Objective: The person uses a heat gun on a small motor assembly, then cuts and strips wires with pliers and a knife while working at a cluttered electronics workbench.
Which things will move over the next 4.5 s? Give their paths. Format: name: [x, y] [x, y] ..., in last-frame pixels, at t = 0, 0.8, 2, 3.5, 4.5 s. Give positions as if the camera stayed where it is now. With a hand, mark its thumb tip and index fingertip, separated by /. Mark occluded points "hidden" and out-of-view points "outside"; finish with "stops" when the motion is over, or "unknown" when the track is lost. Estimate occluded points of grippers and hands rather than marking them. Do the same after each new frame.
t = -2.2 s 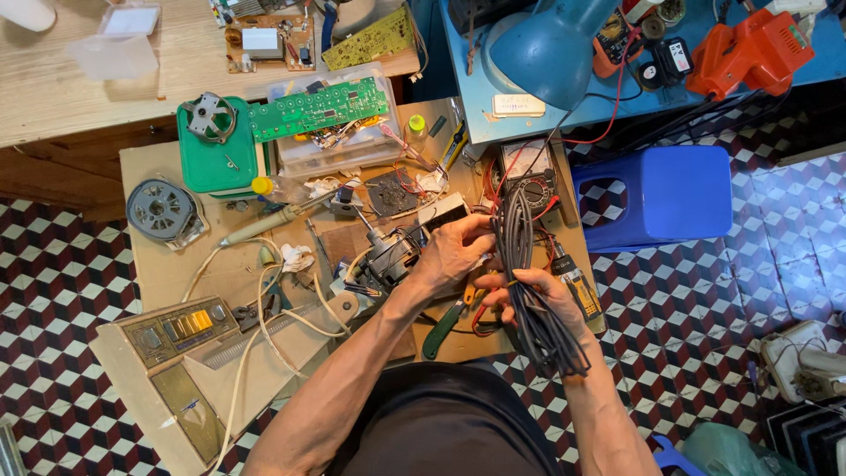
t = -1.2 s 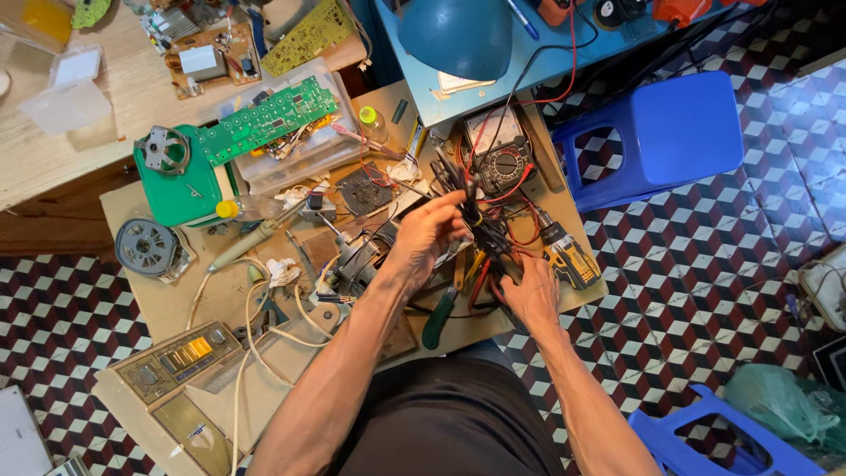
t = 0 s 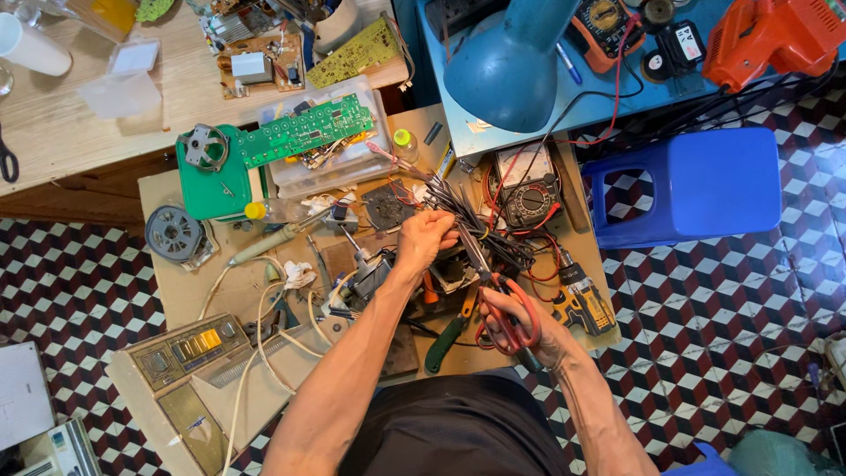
red-handled scissors: [498, 297] [491, 295] [484, 303] [479, 312] [498, 306]
right hand: [490, 289]/[486, 303] [479, 291]/[480, 304] [471, 297]/[471, 317] [482, 306]/[468, 330] [508, 293]/[481, 323]

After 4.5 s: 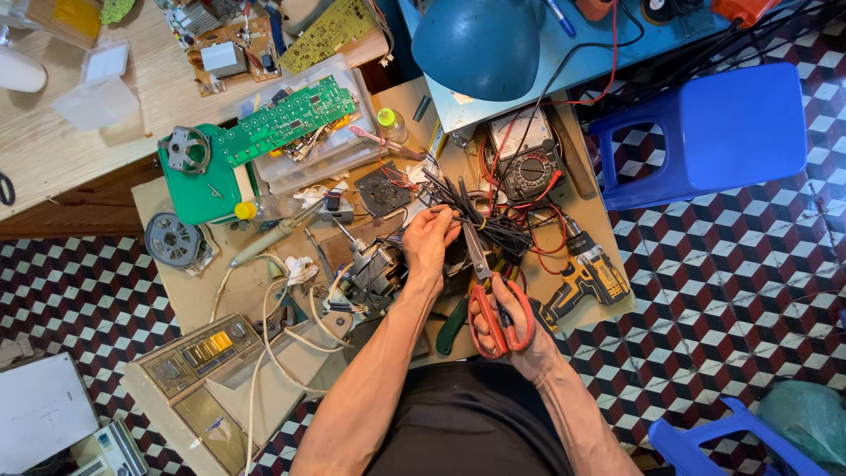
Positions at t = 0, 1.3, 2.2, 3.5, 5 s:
bundle of black heat-shrink tubing: [482, 221] [484, 220] [445, 218] stops
red-handled scissors: [492, 294] [490, 296] hidden [495, 312] [495, 312]
left hand: [447, 212]/[447, 210] [457, 214]/[462, 216] [418, 298]/[435, 294] [324, 256]/[319, 224] [354, 294]/[356, 284]
right hand: [502, 279]/[476, 312] [495, 279]/[479, 304] [448, 285]/[443, 275] [429, 63]/[438, 59] [437, 244]/[440, 239]

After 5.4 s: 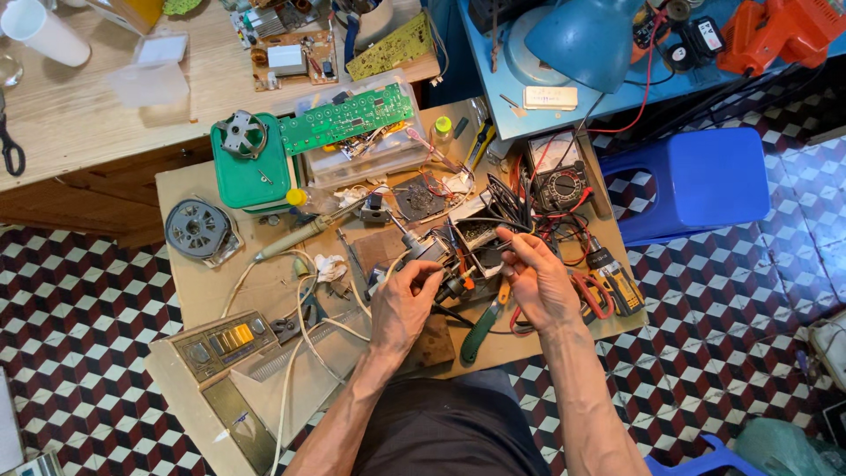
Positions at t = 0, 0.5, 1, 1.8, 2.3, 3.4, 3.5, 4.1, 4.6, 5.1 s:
left hand: [437, 277]/[433, 270] [493, 266]/[495, 251] [493, 264]/[492, 257] [491, 270]/[491, 256] [491, 270]/[492, 259] [495, 275]/[495, 259] [478, 277]/[478, 265] [433, 289]/[431, 282] stops
right hand: [522, 244]/[518, 239] [541, 246]/[537, 238] [552, 240]/[543, 239] [551, 240]/[539, 242] [522, 248]/[520, 245] [538, 253]/[529, 246] [545, 247]/[538, 242] [551, 256]/[542, 254] [460, 270]/[456, 266] [457, 268]/[456, 271]

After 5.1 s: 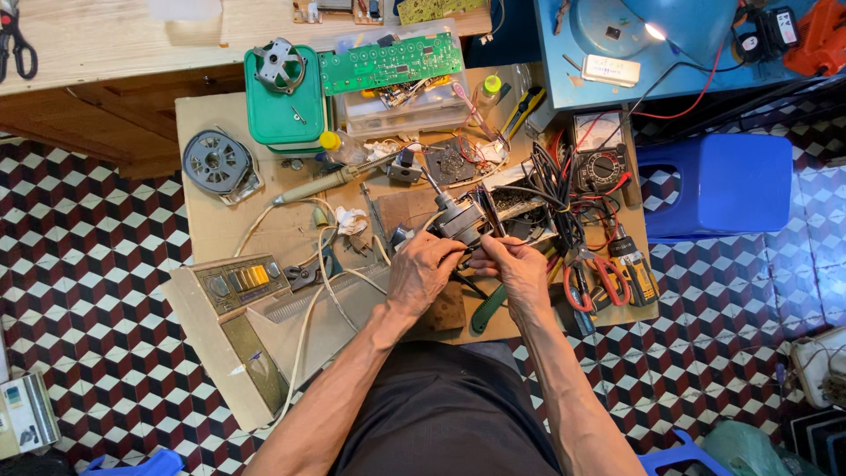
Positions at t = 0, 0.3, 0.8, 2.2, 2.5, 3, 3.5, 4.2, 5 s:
small grey motor assembly with wires: [461, 222] [461, 221] [463, 221] [469, 229] [483, 235] [498, 231] [502, 243] [471, 232] [481, 229]
left hand: [460, 256]/[460, 246] [459, 256]/[459, 247] [456, 258]/[459, 239] [494, 226]/[491, 204] [522, 205]/[524, 206] [531, 200]/[530, 201] [511, 198]/[506, 193] [518, 181]/[516, 188] [518, 177]/[512, 178]
right hand: [488, 239]/[484, 243] [484, 242]/[481, 245] [482, 242]/[478, 246] [509, 236]/[493, 243] [507, 251]/[503, 244] [562, 292]/[589, 279] [558, 282]/[564, 275] [533, 265]/[533, 282] [537, 217]/[553, 178]

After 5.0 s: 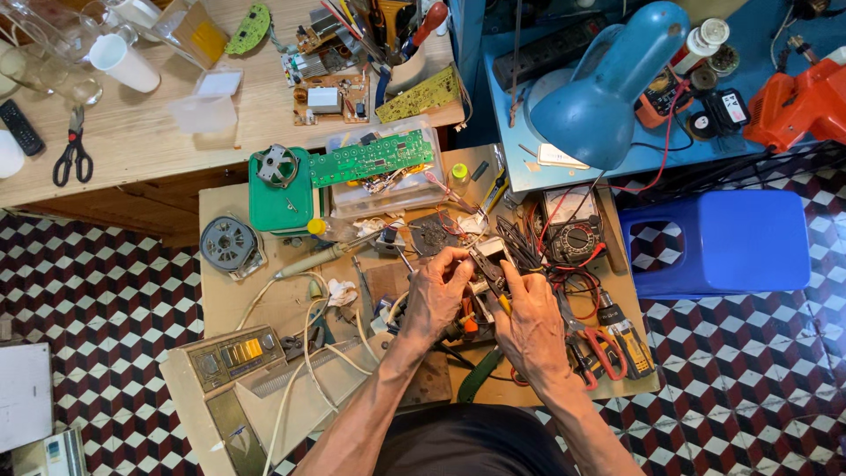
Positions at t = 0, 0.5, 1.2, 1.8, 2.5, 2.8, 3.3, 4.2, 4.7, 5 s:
yellow-handled pliers: [496, 282] [494, 285] [496, 286] [499, 295] [522, 327] [520, 332] [647, 319] [490, 260] [481, 256] [483, 253]
left hand: [469, 261]/[469, 259] [468, 260]/[471, 258] [466, 260]/[466, 259] [468, 268]/[468, 267] [491, 299]/[491, 301] [493, 301]/[491, 303] [495, 329]/[502, 325] [451, 276]/[450, 272] stops
right hand: [490, 299]/[505, 261] [489, 299]/[502, 262] [489, 301]/[502, 264] [493, 307]/[502, 282] [533, 349]/[530, 318] [524, 342]/[524, 326] [624, 323]/[619, 335] [473, 275]/[472, 262] [465, 273]/[467, 267] [466, 269]/[465, 262]

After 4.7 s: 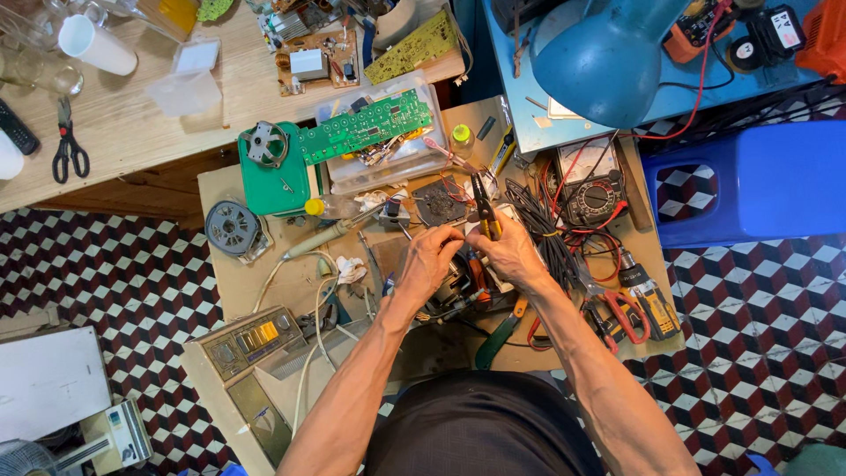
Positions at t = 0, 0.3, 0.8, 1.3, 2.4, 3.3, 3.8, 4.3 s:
yellow-handled pliers: [486, 217] [489, 212] [496, 260] [479, 257] [548, 325] hidden hidden hidden
green-handled knife: [500, 336] [500, 336] [500, 336] [500, 336] [500, 336] [534, 321] [486, 290] [492, 288]
right hand: [470, 236]/[472, 229] [471, 232]/[471, 223] [487, 266]/[490, 270] [475, 270]/[485, 247] [557, 321]/[559, 335] [521, 321]/[524, 294] [468, 247]/[458, 238] [474, 245]/[463, 237]

